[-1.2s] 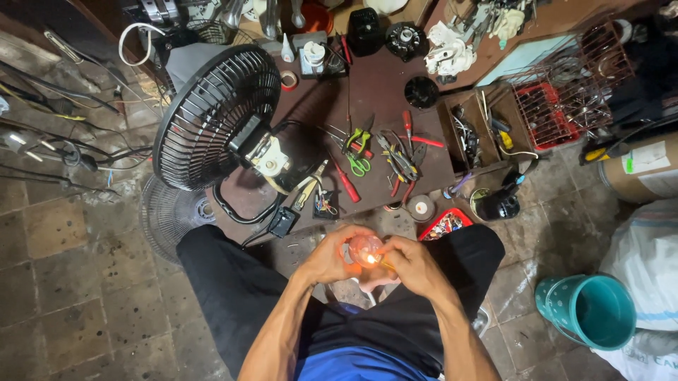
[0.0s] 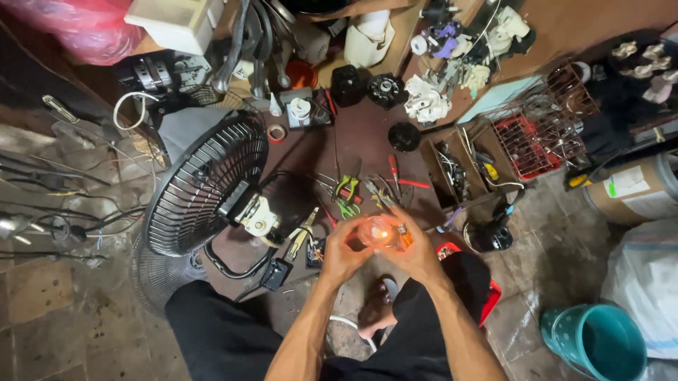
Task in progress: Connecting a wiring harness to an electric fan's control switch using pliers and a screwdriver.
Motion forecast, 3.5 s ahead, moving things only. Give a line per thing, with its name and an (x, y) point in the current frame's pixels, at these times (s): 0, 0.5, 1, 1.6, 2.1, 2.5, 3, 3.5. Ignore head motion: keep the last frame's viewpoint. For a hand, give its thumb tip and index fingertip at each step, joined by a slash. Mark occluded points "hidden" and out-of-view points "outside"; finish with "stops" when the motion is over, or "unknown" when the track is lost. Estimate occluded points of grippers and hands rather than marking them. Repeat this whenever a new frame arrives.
small glass lamp with flame: (378, 233) (384, 176) (375, 150) stops
yellow lighter: (406, 239) (403, 179) hidden hidden (420, 208) (415, 211) stops
left hand: (385, 248)/(370, 220) (357, 257)/(348, 232) (317, 312)/(308, 294) (318, 311)/(313, 297) (303, 312)/(302, 307) (294, 308)/(290, 300) (280, 298)/(280, 297) (281, 298)/(283, 297)
right hand: (372, 253)/(393, 204) (370, 181)/(400, 155) (363, 149)/(391, 137) (425, 193)/(433, 190) (424, 209)/(426, 202) (335, 243)/(341, 232) (354, 199)/(350, 193) (327, 176)/(329, 180)

